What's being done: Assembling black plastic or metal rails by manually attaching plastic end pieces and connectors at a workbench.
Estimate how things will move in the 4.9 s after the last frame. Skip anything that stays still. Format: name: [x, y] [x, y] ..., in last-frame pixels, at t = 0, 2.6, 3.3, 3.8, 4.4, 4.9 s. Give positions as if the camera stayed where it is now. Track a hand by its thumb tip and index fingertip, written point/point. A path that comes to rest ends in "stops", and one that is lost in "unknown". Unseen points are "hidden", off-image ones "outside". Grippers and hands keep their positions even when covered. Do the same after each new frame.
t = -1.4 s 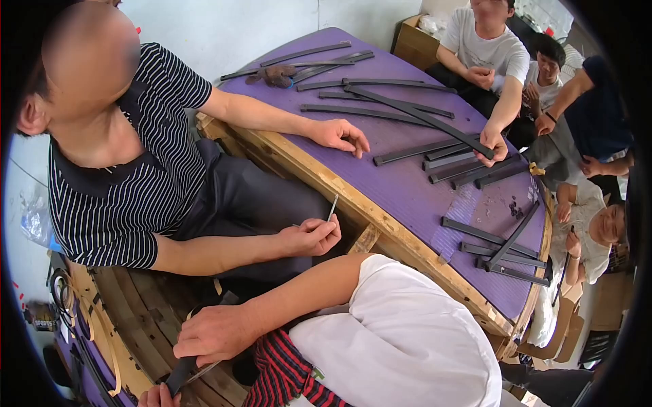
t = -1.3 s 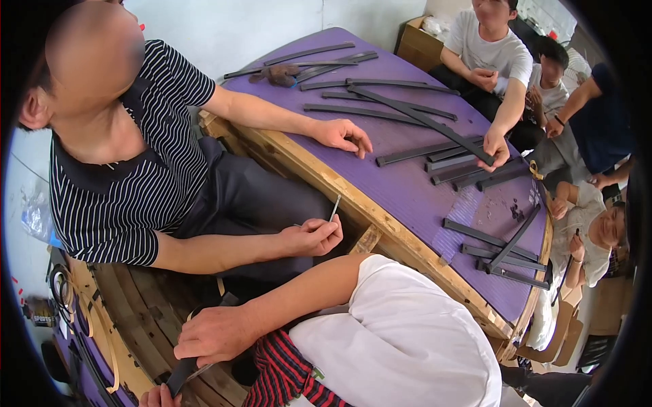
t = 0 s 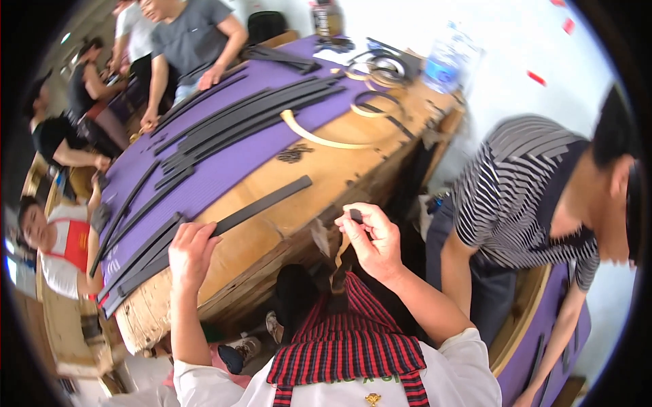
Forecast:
long black rail: [217, 228] [230, 228] [228, 226] [225, 222] [230, 212] [228, 225]
black foam tape strip with yellow backing: [345, 242] [355, 194] [343, 206] [334, 220] [358, 234] [315, 233]
left hand: [218, 240]/[212, 227] [279, 356]/[280, 352] [249, 216]/[241, 204] [239, 218]/[232, 208] [247, 213]/[242, 201] [245, 217]/[240, 208]
right hand: [348, 222]/[348, 208] [335, 159]/[333, 150] [323, 162]/[322, 157] [312, 169]/[310, 164] [374, 216]/[372, 208] [320, 204]/[317, 198]

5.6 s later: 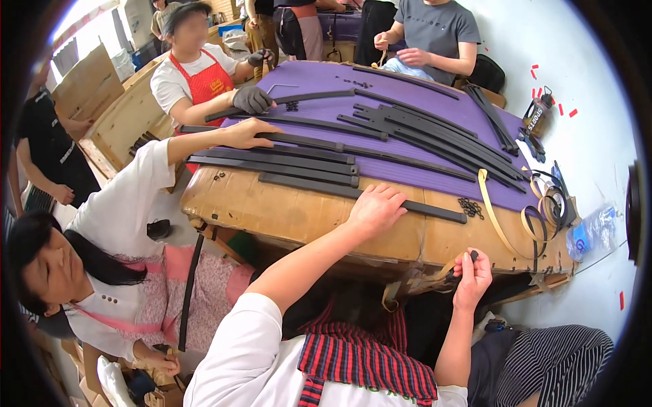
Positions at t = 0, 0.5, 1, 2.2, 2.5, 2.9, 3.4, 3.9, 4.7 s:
long black rail: [365, 195] [363, 199] hidden [360, 206] [358, 202] [369, 181] [376, 155] stops
black rail with end caps: hidden hidden hidden hidden [543, 333] [543, 333] [478, 319] [426, 321] [361, 220]
black foam tape strip with yellow backing: [444, 271] [443, 278] [441, 286] [445, 274] [443, 275] [420, 295] [391, 326] [422, 305] [428, 251]

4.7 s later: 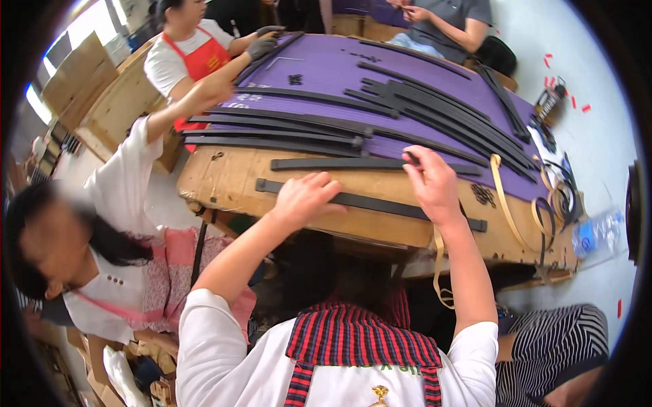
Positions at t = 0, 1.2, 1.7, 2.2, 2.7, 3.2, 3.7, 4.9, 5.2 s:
black rail with end caps: [369, 203] [381, 195] [393, 191] [382, 188] [380, 184] [369, 179] stops
black foam tape strip with yellow backing: [438, 239] [451, 170] [503, 261] [486, 253] [483, 250] [477, 247] [472, 228] [469, 202] [467, 200]
left hand: [343, 209]/[330, 191] [335, 198]/[325, 181] [369, 200]/[370, 179] [433, 214]/[441, 201] [431, 207]/[436, 194] [423, 202]/[427, 189] stops
right hand: [407, 166]/[409, 150] [494, 158]/[497, 154] [519, 221]/[524, 216] [487, 207]/[494, 198] [473, 209]/[477, 202] [468, 202]/[472, 197] [465, 209]/[470, 199] [456, 206]/[463, 195] [455, 207]/[462, 194]

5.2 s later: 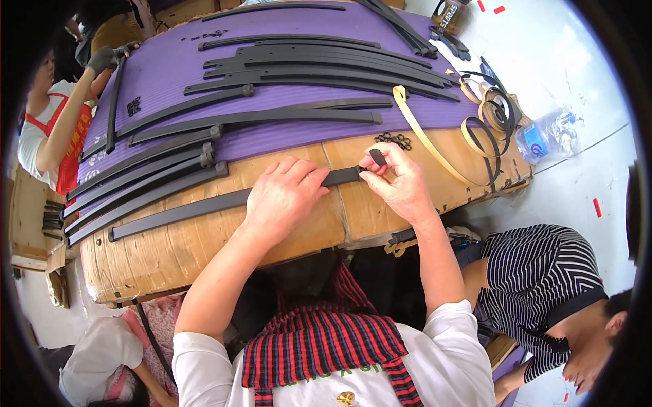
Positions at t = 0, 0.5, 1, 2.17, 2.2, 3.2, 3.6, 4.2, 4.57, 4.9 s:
black foam tape strip with yellow backing: [379, 161] [384, 159] [400, 174] [396, 174] [396, 175] [395, 173] [394, 167] [380, 163] [383, 164] [402, 167]
left hand: [321, 193]/[323, 172] [319, 194]/[322, 172] [351, 183]/[344, 160] [356, 186]/[350, 161] [357, 186]/[350, 161] [295, 202]/[282, 175] [283, 197]/[274, 178] unknown
right hand: [365, 175]/[369, 156] [369, 173]/[373, 155] [385, 175]/[391, 161] [383, 176]/[389, 166] [384, 177]/[390, 166] [381, 177]/[388, 165] [377, 175]/[385, 159] [365, 174]/[369, 160] [367, 173]/[372, 158] [387, 168]/[393, 157]

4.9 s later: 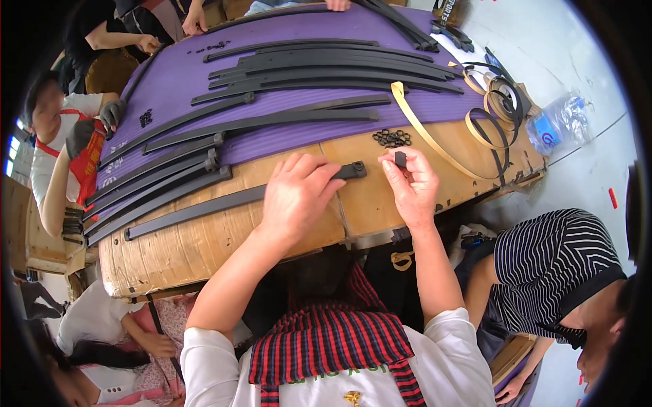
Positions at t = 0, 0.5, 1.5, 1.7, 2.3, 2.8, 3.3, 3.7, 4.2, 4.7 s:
black foam tape strip with yellow backing: [400, 162] [394, 163] [382, 255] [382, 264] [402, 276] [399, 276] [377, 292] [368, 303] [373, 301] [385, 266]
left hand: [336, 185]/[333, 168] [355, 171]/[353, 161] [365, 263]/[370, 233] [360, 272]/[374, 245] [359, 161]/[354, 154] [358, 162]/[353, 152] [375, 278]/[386, 264] [359, 283]/[369, 281] [363, 290]/[367, 290] [357, 256]/[355, 244]
right hand: [386, 164]/[391, 152] [379, 165]/[383, 155] [376, 264]/[369, 243] [382, 276]/[370, 257] [408, 271]/[406, 251] [407, 272]/[404, 255] [378, 285]/[375, 265] [365, 289]/[364, 260] [376, 298]/[364, 274] [389, 272]/[385, 271]

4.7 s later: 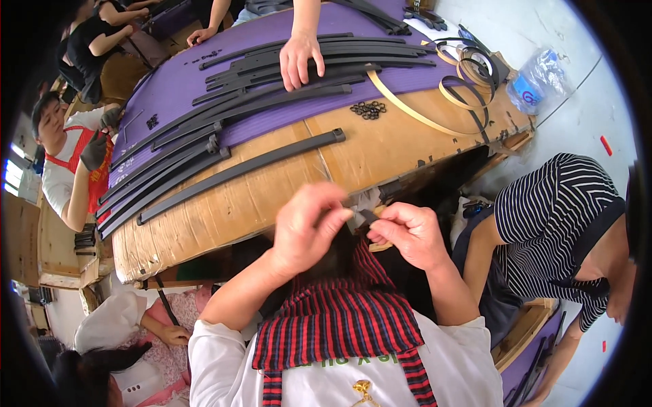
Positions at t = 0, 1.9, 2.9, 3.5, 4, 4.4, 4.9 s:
black foam tape strip with yellow backing: [373, 219] [384, 208] [361, 196] [350, 175] [365, 179] [370, 189] [354, 190]
left hand: [341, 204]/[336, 190] [335, 134]/[331, 118] [349, 173]/[343, 164] [320, 123]/[314, 125] [343, 128]/[333, 128] [359, 149]/[350, 143] [351, 163]/[344, 158]
right hand: [377, 223]/[374, 224] [392, 202]/[386, 202] [357, 187]/[357, 192] [361, 189]/[360, 197] [374, 198]/[370, 191] [378, 208]/[389, 169] [356, 207]/[358, 178]

